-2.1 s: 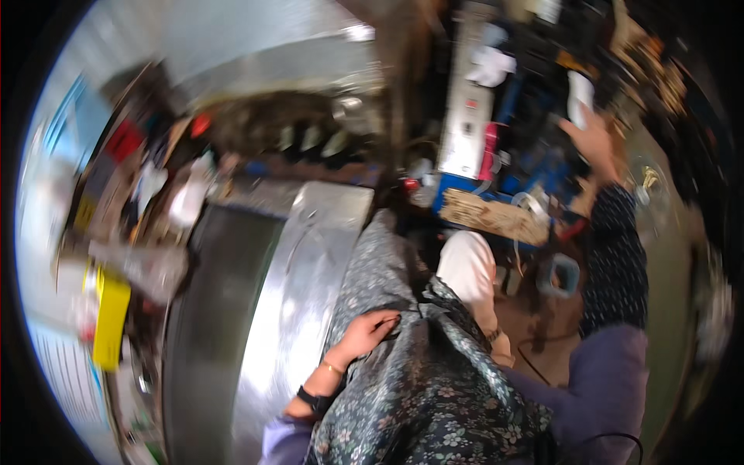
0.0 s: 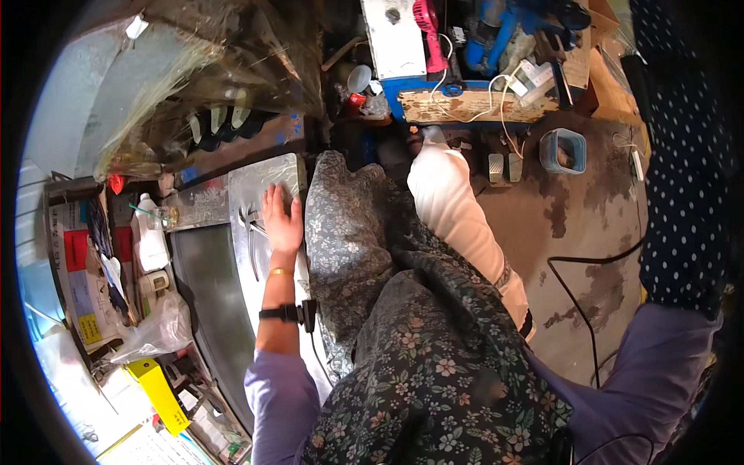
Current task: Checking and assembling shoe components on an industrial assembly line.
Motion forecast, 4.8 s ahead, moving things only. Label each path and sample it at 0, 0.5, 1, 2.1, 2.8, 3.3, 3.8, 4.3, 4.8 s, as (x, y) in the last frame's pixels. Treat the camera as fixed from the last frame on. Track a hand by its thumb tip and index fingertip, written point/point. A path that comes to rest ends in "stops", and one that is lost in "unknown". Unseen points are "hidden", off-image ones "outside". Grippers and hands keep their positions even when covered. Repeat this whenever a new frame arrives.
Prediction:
black leather shoe on a last with white underside: hidden hidden hidden (451, 37) (332, 285) (195, 167) (207, 156) stops
left hand: (295, 201)/(280, 186) (304, 193)/(285, 179) (308, 196)/(289, 181) (348, 160)/(363, 142) (267, 251)/(255, 241) (272, 250)/(251, 240) (276, 182)/(266, 163) (278, 161)/(275, 154) (274, 158)/(273, 155)

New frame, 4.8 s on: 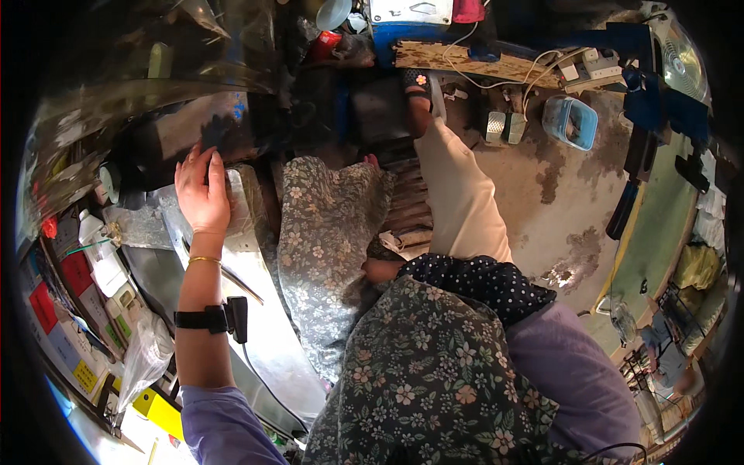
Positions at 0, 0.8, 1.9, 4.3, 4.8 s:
left hand: (214, 157)/(213, 146) (230, 133)/(226, 130) (212, 178)/(217, 167) (178, 205)/(167, 183) (174, 217)/(164, 201)
right hand: (356, 272)/(354, 269) (371, 295)/(366, 293) (385, 201)/(389, 194) (430, 85)/(435, 73) (426, 89)/(433, 81)

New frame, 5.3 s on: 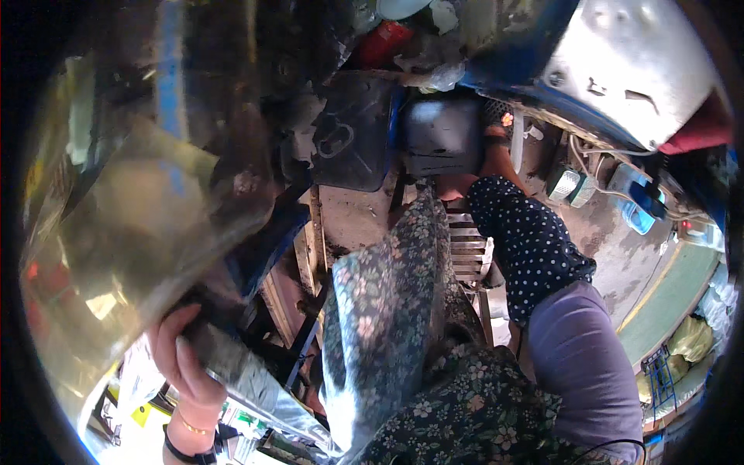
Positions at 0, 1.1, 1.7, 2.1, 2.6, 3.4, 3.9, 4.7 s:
black clog with a flower charm: hidden (435, 157) outside outside outside outside outside outside
left hand: (187, 349)/(193, 322) (184, 319)/(188, 307) outside outside outside outside outside outside
right hand: (438, 194)/(435, 191) (485, 125)/(485, 115) outside unknown

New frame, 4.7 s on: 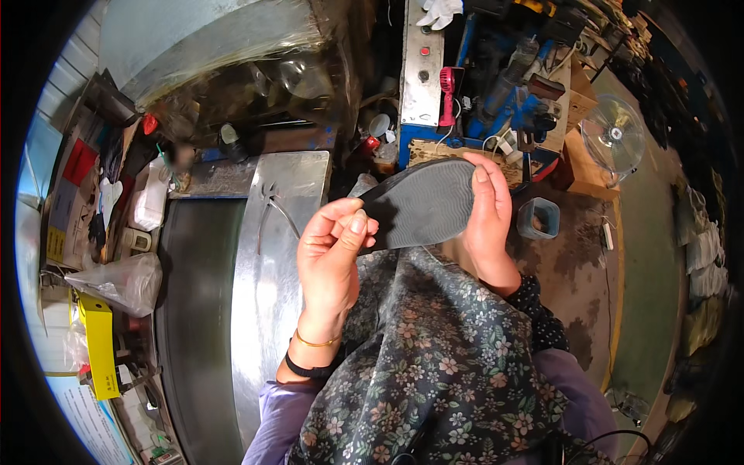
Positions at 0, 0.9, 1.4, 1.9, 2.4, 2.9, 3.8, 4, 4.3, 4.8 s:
black clog with a flower charm: (413, 207) (415, 196) (397, 207) (418, 196) (404, 195) (405, 193) (447, 169) (473, 168) (486, 169) (483, 168)
left hand: (357, 220)/(358, 206) (410, 252)/(393, 190) (355, 217)/(390, 203) (397, 224)/(396, 209) (389, 220)/(394, 206) (383, 217)/(392, 204) outside outside outside outside
right hand: (478, 170)/(465, 157) (475, 169)/(456, 148) (413, 227)/(434, 154) (432, 200)/(451, 153) (416, 222)/(433, 151) (420, 214)/(432, 148) (456, 184)/(416, 164) (475, 180)/(437, 167) (487, 179)/(452, 162) (474, 171)/(451, 158)

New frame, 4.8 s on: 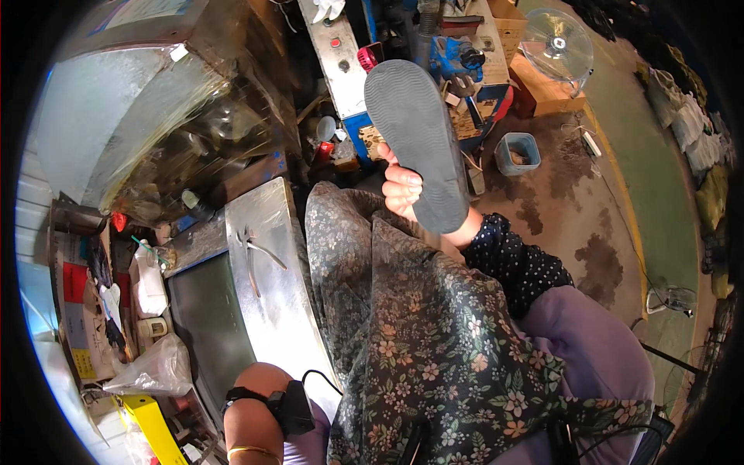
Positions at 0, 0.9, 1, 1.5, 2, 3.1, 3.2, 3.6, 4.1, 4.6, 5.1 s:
black clog with a flower charm: (418, 145) (457, 94) (444, 102) (428, 110) (407, 114) (391, 132) (393, 131) (393, 129) (376, 147) (410, 114) (378, 127)
left hand: outside (447, 329)/(455, 285) (426, 230)/(414, 196) (287, 204)/(288, 204) (256, 302)/(249, 294) (447, 240)/(459, 194) (446, 241)/(460, 199) (433, 242)/(461, 207) (439, 246)/(391, 175) (322, 246)/(297, 226) (323, 246)/(301, 229)
right hand: (410, 153)/(380, 151) (465, 117)/(417, 108) (453, 121)/(401, 117) (437, 125)/(389, 126) (418, 127)/(365, 126) (406, 159)/(364, 155) (402, 155)/(360, 155) (402, 153)/(372, 166) (397, 169)/(365, 170) (425, 131)/(426, 113) (398, 145)/(392, 126)

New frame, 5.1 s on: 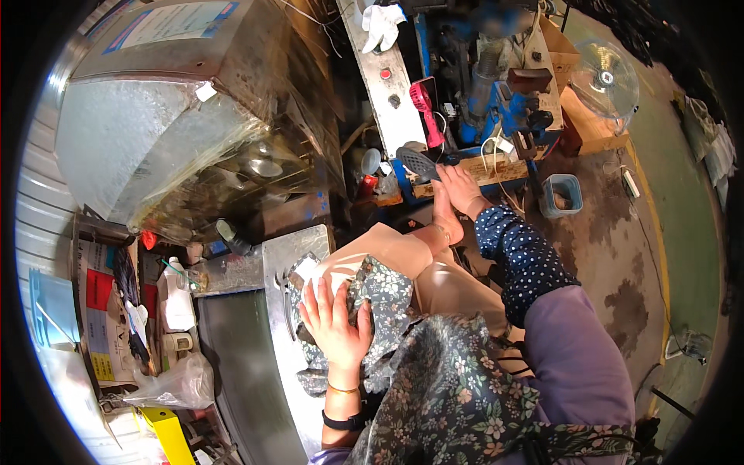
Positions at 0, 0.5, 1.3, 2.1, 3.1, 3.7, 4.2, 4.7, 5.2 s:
black clog with a flower charm: (423, 166) (443, 174) (451, 183) (451, 203) hidden hidden hidden hidden hidden
black shoe upper with white insole: hidden hidden hidden hidden outside outside (260, 427) (325, 420) (353, 352)
left hand: (364, 305)/(342, 287) (363, 302)/(342, 283) (361, 301)/(341, 282) (359, 299)/(341, 281) (368, 338)/(353, 317) outside (268, 434)/(277, 423) (373, 345)/(318, 298) (356, 295)/(337, 278)
right hand: (444, 187)/(438, 167) (461, 210)/(458, 182) (465, 213)/(467, 198) (463, 245)/(471, 225) (422, 271)/(410, 265) (355, 317)/(344, 307) (337, 318)/(327, 304) (347, 293)/(338, 266) (361, 297)/(356, 284)

